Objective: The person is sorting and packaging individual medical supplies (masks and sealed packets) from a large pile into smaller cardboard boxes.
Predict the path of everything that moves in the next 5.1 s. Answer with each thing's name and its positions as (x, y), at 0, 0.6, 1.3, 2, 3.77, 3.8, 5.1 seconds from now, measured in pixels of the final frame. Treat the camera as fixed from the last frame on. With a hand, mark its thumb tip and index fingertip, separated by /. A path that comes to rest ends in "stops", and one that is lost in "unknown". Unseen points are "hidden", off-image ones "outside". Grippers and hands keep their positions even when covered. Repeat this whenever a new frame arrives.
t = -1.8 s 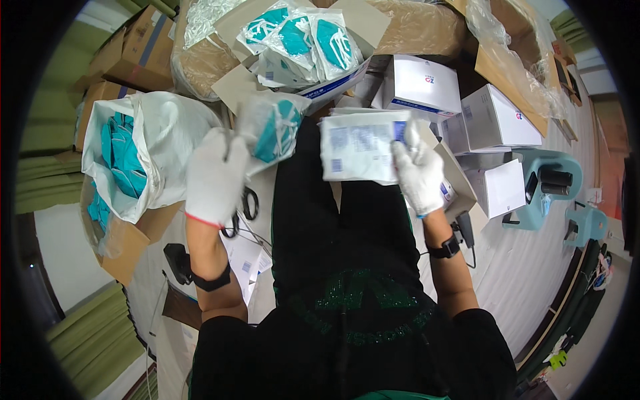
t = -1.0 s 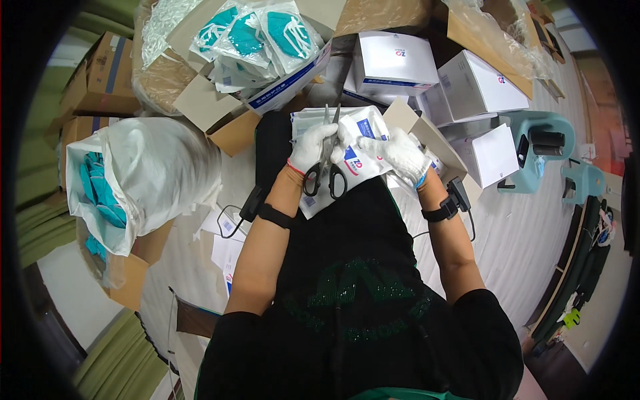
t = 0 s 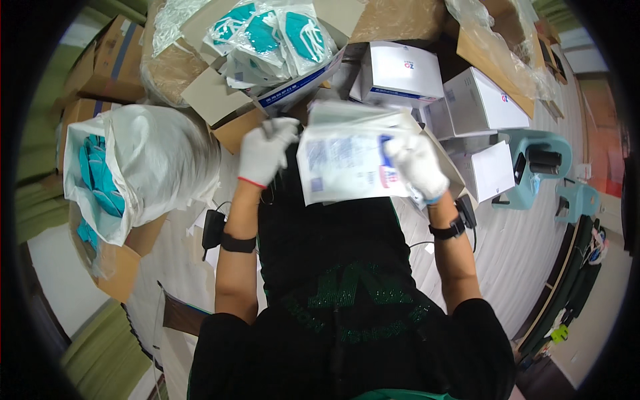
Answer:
black-handled scissors: (270, 155) (246, 161) (318, 185) (322, 194) (369, 197) (366, 195) (372, 188)
stack of sealed mask packets: (352, 158) (338, 179) (330, 177) (323, 168) (314, 122) (315, 123) (330, 150)
left hand: (290, 127)/(295, 126) (252, 118)/(262, 118) (322, 139)/(330, 142) (317, 135)/(324, 145) (306, 155)/(305, 145) (309, 154)/(307, 148) (337, 178)/(336, 172)
right hand: (392, 149)/(388, 151) (372, 170)/(365, 163) (362, 174)/(359, 154) (329, 202)/(334, 179) (360, 223)/(363, 209) (355, 222)/(357, 209) (356, 191)/(360, 199)

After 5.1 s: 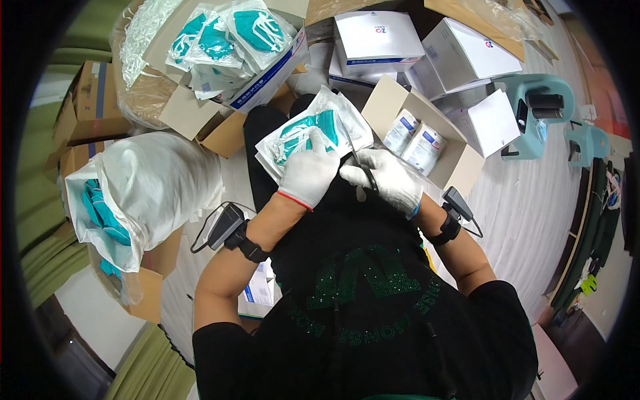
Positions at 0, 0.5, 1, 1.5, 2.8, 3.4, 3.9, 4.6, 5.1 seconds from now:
black-handled scissors: (360, 165) (352, 167) (348, 163) (370, 171) (384, 156) (338, 152) (333, 155) (373, 166) (338, 163)
stack of sealed mask packets: (312, 135) (309, 130) (316, 128) (269, 117) (232, 30) stops
stack of sealed mask packets: hidden hidden hidden hidden hidden (440, 140) (418, 151) (438, 115) (387, 120)
left hand: (325, 161)/(323, 155) (312, 156)/(313, 152) (307, 150)/(303, 146) (243, 130)/(240, 125) (217, 52)/(197, 57) (346, 144)/(354, 160) (335, 140)/(345, 153) (381, 145)/(388, 163) (374, 142)/(372, 128)
right hand: (343, 172)/(351, 178) (338, 177)/(342, 180) (337, 184)/(344, 184) (358, 191)/(364, 179) (372, 180)/(385, 162) (365, 178)/(355, 160) (411, 140)/(411, 136) (457, 135)/(457, 128) (413, 142)/(419, 128)

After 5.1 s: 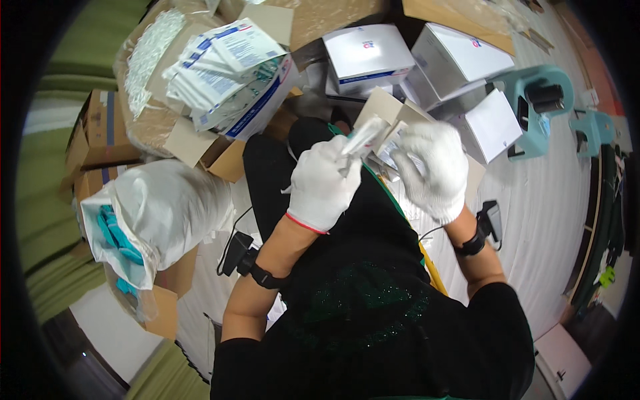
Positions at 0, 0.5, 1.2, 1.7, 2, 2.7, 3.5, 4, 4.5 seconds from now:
black-handled scissors: (325, 185) (343, 184) (371, 197) (373, 207) (380, 206) (406, 165) (323, 161) (318, 164) (335, 157)
stack of sealed mask packets: (362, 140) (332, 139) (328, 173) (320, 163) (303, 144) (208, 68) (213, 64) stops
stack of sealed mask packets: hidden hidden hidden hidden hidden hidden (416, 138) (398, 155) (422, 164)
left hand: (358, 162)/(355, 148) (332, 157)/(327, 155) (354, 192)/(345, 178) (322, 191)/(335, 187) (283, 158)/(290, 150) (197, 74)/(191, 70) (332, 153)/(344, 163) (326, 152)/(339, 165) (338, 145)/(351, 160)
right hand: (395, 158)/(395, 144) (345, 194)/(341, 161) (365, 212)/(366, 211) (372, 227)/(372, 212) (379, 238)/(372, 214) (395, 181)/(405, 166) (339, 184)/(336, 153) (401, 159)/(402, 158) (396, 149)/(393, 148)

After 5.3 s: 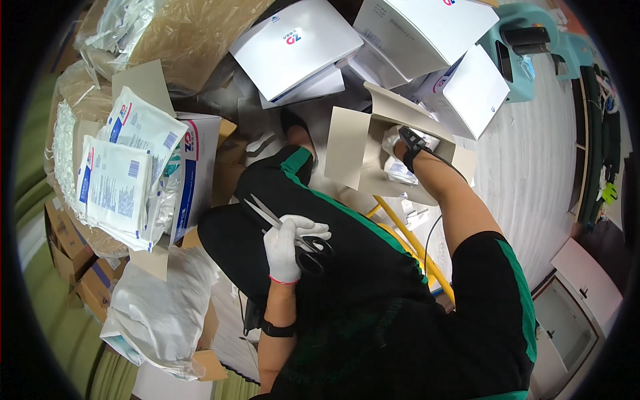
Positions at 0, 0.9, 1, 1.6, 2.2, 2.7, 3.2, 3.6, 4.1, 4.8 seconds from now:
black-handled scissors: (290, 235) (274, 246) (271, 247) (296, 321) (261, 331) (257, 313) (228, 309) (257, 291) (302, 260) (252, 274)
stack of sealed mask packets: (403, 160) (417, 172) (412, 179) (280, 323) (294, 353) (297, 334) (318, 242) (277, 338) (287, 276) (256, 289)
left hand: (289, 218)/(309, 224) (288, 236)/(300, 233) (289, 237)/(298, 233) (310, 319)/(287, 308) (296, 327)/(288, 326) (289, 313)/(277, 308) (223, 300)/(217, 281) (274, 311)/(249, 292) (298, 257)/(287, 257) (246, 261)/(246, 251)
right hand: (387, 141)/(386, 139) (442, 183)/(441, 162) (443, 190)/(443, 170) (355, 275)/(327, 280) (360, 328)/(338, 285) (348, 314)/(350, 286) (336, 208)/(338, 205) (291, 308)/(289, 297) (300, 262)/(286, 224) (283, 298)/(277, 284)

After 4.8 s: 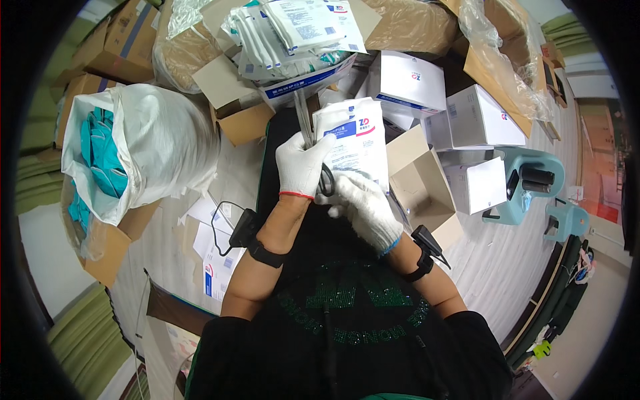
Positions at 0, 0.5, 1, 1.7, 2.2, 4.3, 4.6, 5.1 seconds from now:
black-handled scissors: (315, 155) (326, 192) (371, 197) (366, 188) (385, 190) (487, 182) stops
stack of sealed mask packets: (352, 143) (350, 136) (307, 106) (327, 144) (323, 129) (376, 139) (401, 190) (415, 194)
left hand: (332, 137)/(329, 137) (329, 127)/(325, 125) (317, 118)/(312, 119) (353, 162)/(351, 159) (308, 123)/(305, 119) (405, 162)/(392, 164) (391, 133)/(392, 152) (412, 161)/(414, 174)
right hand: (338, 180)/(324, 178) (329, 213)/(329, 206) (364, 228)/(356, 209) (357, 204)/(358, 197) (381, 216)/(376, 205) (410, 107)/(405, 112) (444, 129)/(432, 138) (462, 216)/(468, 199)

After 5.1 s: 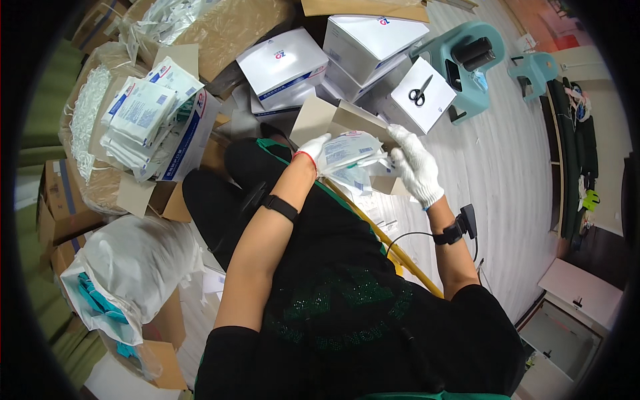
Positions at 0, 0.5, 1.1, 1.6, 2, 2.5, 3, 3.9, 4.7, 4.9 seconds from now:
stack of sealed mask packets: (138, 110) (138, 110) (138, 110) (138, 110) (138, 110) (138, 110) (138, 110) (148, 93) (277, 190) (286, 185)
stack of sealed mask packets: (352, 157) (354, 163) (362, 144) (370, 160) (366, 145) (410, 75) outside hidden hidden hidden
bunch of teal masks: hidden (354, 162) (360, 146) (346, 172) stops
left hand: (328, 131)/(339, 140) (330, 147)/(335, 147) (320, 141)/(327, 144) (320, 140)/(324, 143) (325, 143)/(330, 145) (331, 146)/(335, 148) (331, 141)/(334, 142) (145, 108)/(129, 111) (268, 149)/(263, 154) (270, 141)/(263, 150)
right hand: (402, 150)/(394, 130) (366, 180)/(375, 155) (386, 161)/(387, 151) (397, 154)/(393, 150) (411, 156)/(401, 144) (434, 102)/(432, 111) outside (175, 70)/(178, 39) (253, 129)/(259, 136) (259, 118)/(262, 129)

